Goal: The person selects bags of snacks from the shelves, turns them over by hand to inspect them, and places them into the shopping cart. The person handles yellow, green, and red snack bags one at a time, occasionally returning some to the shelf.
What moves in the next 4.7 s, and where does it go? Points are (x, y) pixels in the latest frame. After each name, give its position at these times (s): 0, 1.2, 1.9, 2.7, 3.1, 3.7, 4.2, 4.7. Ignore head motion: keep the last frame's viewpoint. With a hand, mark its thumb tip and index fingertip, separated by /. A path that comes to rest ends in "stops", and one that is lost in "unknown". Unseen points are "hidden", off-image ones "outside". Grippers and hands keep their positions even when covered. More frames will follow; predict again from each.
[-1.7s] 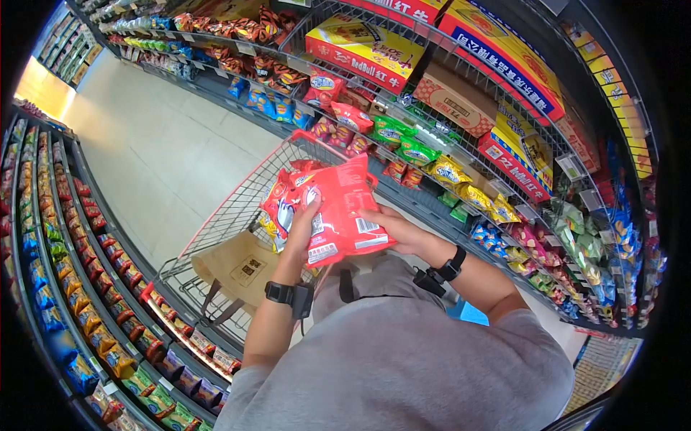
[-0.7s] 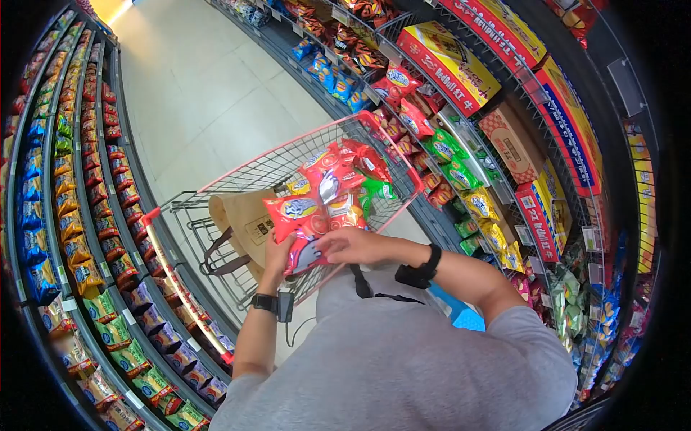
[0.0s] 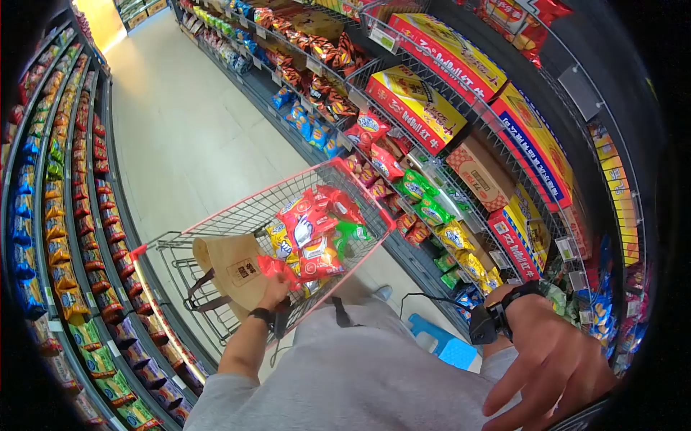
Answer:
red Lay's Heinz chip bag: (318, 260) (320, 256) (348, 230) (477, 252) (517, 254) (538, 239) (536, 213) (520, 174)
left hand: (289, 281)/(285, 279) (313, 272)/(307, 277) (327, 266)/(326, 258) (442, 252)/(436, 237) (480, 256)/(474, 243) (498, 238)/(490, 227) (490, 228)/(488, 208) (465, 187)/(459, 176)
right hand: outside/(550, 426) outside (407, 241)/(389, 235) (461, 259)/(453, 250) (495, 260)/(485, 253) (509, 244)/(500, 235) (503, 222)/(503, 215) (506, 196)/(503, 181)

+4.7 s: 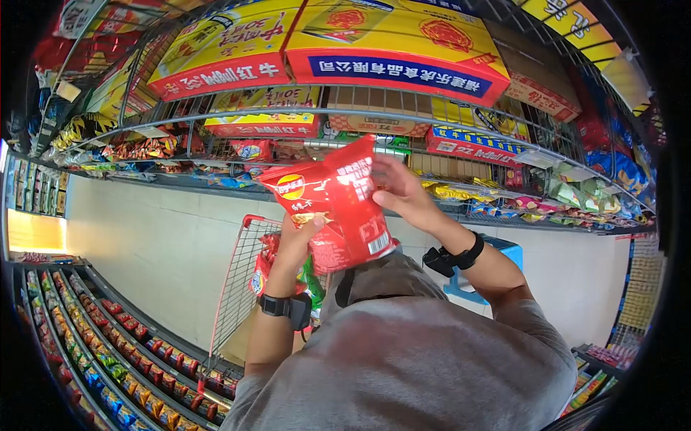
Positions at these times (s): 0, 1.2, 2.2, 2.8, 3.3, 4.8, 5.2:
red Lay's Heinz chip bag: (335, 207) (335, 211) (334, 212) (304, 193) (208, 188) (128, 109) (128, 109)
left hand: (321, 217)/(313, 197) (318, 203)/(315, 192) (318, 203)/(316, 194) (308, 224)/(274, 192) (189, 210)/(160, 181) (130, 194)/(131, 188) (261, 290)/(259, 287)
right hand: (372, 199)/(367, 162) (345, 205)/(343, 192) (345, 203)/(341, 193) (315, 223)/(317, 174) (229, 192)/(219, 151) (137, 196)/(130, 190) (263, 261)/(267, 258)

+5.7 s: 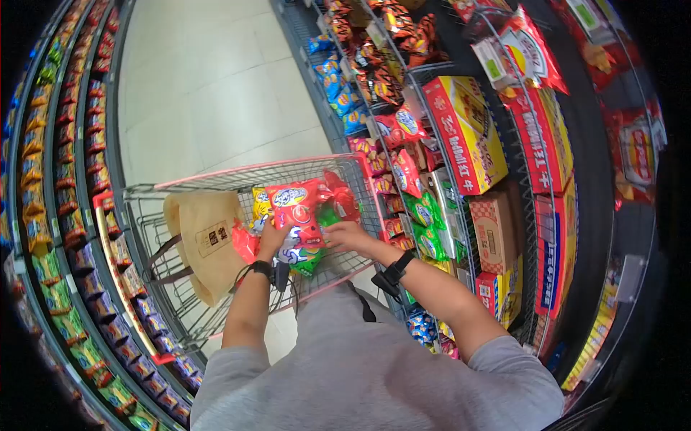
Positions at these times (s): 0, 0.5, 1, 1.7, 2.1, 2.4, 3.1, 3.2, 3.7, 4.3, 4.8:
red Bugles snack bag: (295, 220) (341, 229) (439, 352) (446, 393) (443, 387) (434, 388) (436, 401) (435, 400) (433, 389) (442, 384) (453, 375)
left hand: (291, 223)/(277, 218) (333, 242)/(325, 245) (434, 366)/(432, 362) (447, 403)/(464, 384) (444, 400)/(461, 378) (449, 389)/(460, 372) (452, 401)/(453, 395) (451, 401)/(452, 396) (462, 381)/(461, 370) (444, 388)/(456, 374) (451, 392)/(462, 376)
right hand: (328, 235)/(326, 232) (394, 254)/(387, 250) (452, 367)/(454, 347) (447, 412)/(458, 399) (446, 404)/(457, 391) (440, 402)/(453, 388) (453, 410)/(453, 409) (454, 408)/(453, 407) (443, 404)/(448, 389) (445, 400)/(450, 388) (440, 417)/(460, 404)

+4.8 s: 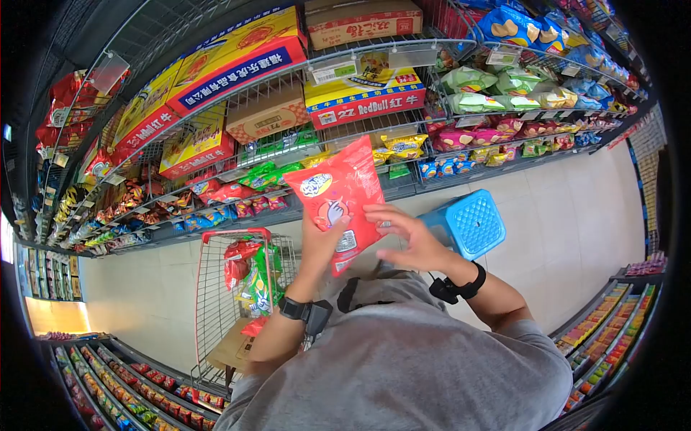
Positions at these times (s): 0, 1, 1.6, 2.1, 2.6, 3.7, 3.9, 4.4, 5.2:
red Bugles snack bag: (340, 205) (365, 221) (365, 218) (363, 219) (348, 216) (208, 203) (194, 196) (157, 180) (167, 181)
left hand: (348, 219)/(330, 197) (359, 237)/(342, 214) (350, 217)/(343, 201) (346, 215)/(343, 205) (331, 222)/(319, 203) (190, 220)/(180, 207) (175, 214)/(165, 202) (144, 194)/(135, 189) (225, 258)/(216, 254)
right hand: (383, 249)/(374, 207) (388, 231)/(392, 187) (384, 216)/(378, 203) (380, 220)/(374, 205) (367, 207)/(358, 203) (202, 201)/(204, 182) (185, 197)/(187, 185) (153, 187)/(151, 174) (209, 230)/(206, 232)

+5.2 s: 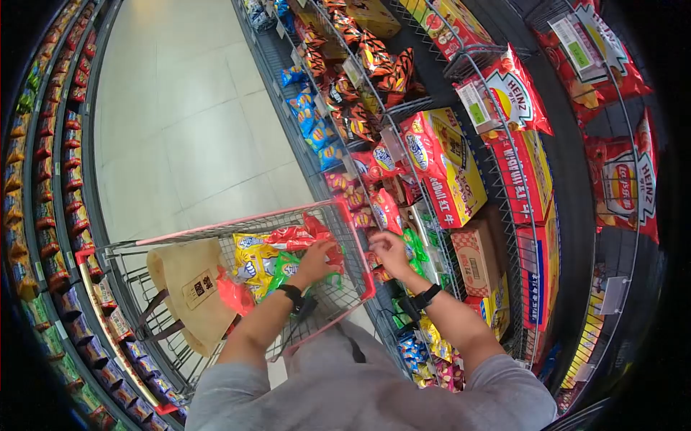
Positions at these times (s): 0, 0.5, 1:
left hand: (337, 265)/(334, 244) (332, 259)/(333, 258) (333, 281)/(328, 259)
right hand: (377, 246)/(373, 241) (383, 279)/(381, 274) (396, 313)/(393, 309)

